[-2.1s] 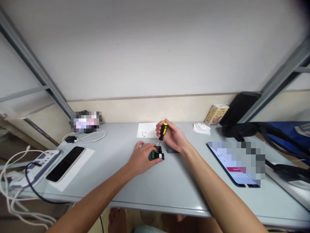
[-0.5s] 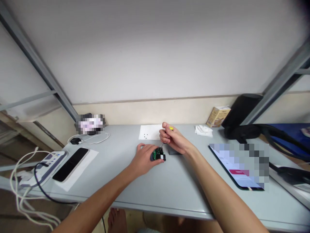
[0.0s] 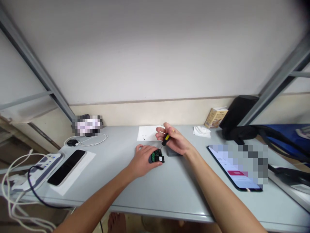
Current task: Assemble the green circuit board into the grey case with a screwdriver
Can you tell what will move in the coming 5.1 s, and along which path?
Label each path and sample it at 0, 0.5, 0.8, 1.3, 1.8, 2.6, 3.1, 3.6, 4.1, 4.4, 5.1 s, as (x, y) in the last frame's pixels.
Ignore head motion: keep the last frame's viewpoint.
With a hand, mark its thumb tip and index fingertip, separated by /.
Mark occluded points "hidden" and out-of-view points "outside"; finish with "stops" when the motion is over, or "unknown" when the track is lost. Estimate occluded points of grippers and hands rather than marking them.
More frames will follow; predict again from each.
right hand: (169, 130)/(169, 133) (168, 122)/(166, 129) (164, 130)/(169, 132) (167, 122)/(163, 127) (170, 121)/(167, 131) (165, 124)/(163, 126) (163, 126)/(166, 130) (168, 119)/(160, 125) (166, 121)/(163, 129) (163, 123)/(162, 128) (163, 122)/(160, 130)

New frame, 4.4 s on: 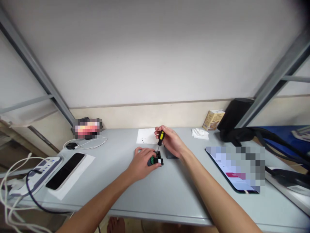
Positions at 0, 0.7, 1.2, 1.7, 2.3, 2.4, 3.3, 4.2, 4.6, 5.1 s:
black and yellow screwdriver: (161, 139) (160, 138) (161, 138) (162, 138) (178, 135) (174, 146) (164, 157) (182, 137) (162, 138) (161, 139)
green circuit board on grey tray: (155, 159) (154, 160) (154, 160) (154, 160) (154, 159) (153, 159) (148, 159) hidden hidden hidden
grey metal case: (171, 155) (171, 155) (171, 155) (171, 155) (171, 155) (170, 151) (158, 160) (158, 160) (153, 155) (154, 154)
left hand: (160, 164)/(155, 160) (160, 163)/(155, 160) (160, 164)/(156, 161) (160, 164)/(156, 159) (158, 165)/(156, 156) (154, 168)/(155, 153) (152, 174)/(152, 152) (151, 163)/(152, 157) (145, 147)/(142, 158) (143, 146)/(144, 146)
right hand: (161, 126)/(161, 131) (161, 125)/(158, 133) (162, 124)/(157, 129) (166, 126)/(162, 129) (169, 138)/(170, 136) (172, 159)/(167, 145) (160, 170)/(157, 159) (192, 125)/(181, 129) (162, 136)/(161, 137) (165, 135)/(161, 138)

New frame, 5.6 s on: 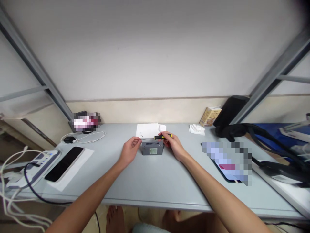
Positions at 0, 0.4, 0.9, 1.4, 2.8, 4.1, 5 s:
left hand: (142, 140)/(141, 141) (142, 140)/(142, 140) (142, 141)/(142, 141) (142, 141)/(141, 142) (141, 140)/(142, 142) (142, 147)/(145, 148) (142, 146)/(145, 147)
right hand: (162, 132)/(159, 136) (163, 131)/(160, 135) (164, 131)/(161, 135) (164, 131)/(161, 135) (164, 130)/(165, 133) (167, 129)/(169, 134) (167, 128)/(169, 133)

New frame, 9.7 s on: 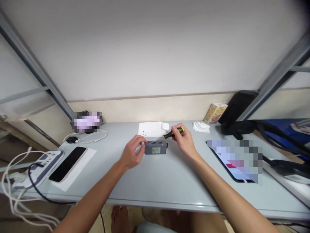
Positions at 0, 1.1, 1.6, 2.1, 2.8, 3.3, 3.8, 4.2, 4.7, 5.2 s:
black and yellow screwdriver: (168, 135) (162, 133) (165, 132) (178, 132) (179, 133) (178, 134) (179, 133) (179, 133) (178, 134) (182, 129)
left hand: (143, 145)/(147, 144) (145, 147)/(148, 148) (141, 144)/(144, 144) (151, 146)/(155, 141) (159, 145)/(162, 144) (160, 144)/(161, 143) (159, 144)/(161, 143) (159, 144)/(161, 143) (159, 144)/(161, 145) (156, 146)/(163, 144)
right hand: (172, 126)/(173, 131) (164, 132)/(165, 131) (168, 128)/(167, 130) (183, 123)/(184, 130) (183, 126)/(185, 131) (183, 126)/(185, 131) (184, 125)/(186, 131) (183, 126)/(185, 131) (182, 127)/(184, 132) (187, 121)/(188, 128)

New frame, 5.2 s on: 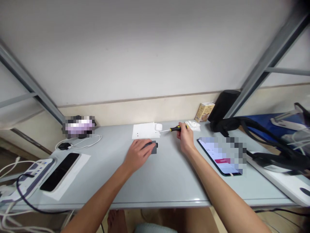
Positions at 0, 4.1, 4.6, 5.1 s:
black and yellow screwdriver: (174, 129) (154, 135) stops
left hand: (150, 148)/(156, 146) (124, 221)/(127, 205) (124, 222)/(128, 207) (102, 180)/(107, 177)
right hand: (178, 122)/(179, 128) (157, 135)/(156, 133) (156, 137)/(155, 134) (155, 139)/(154, 135)

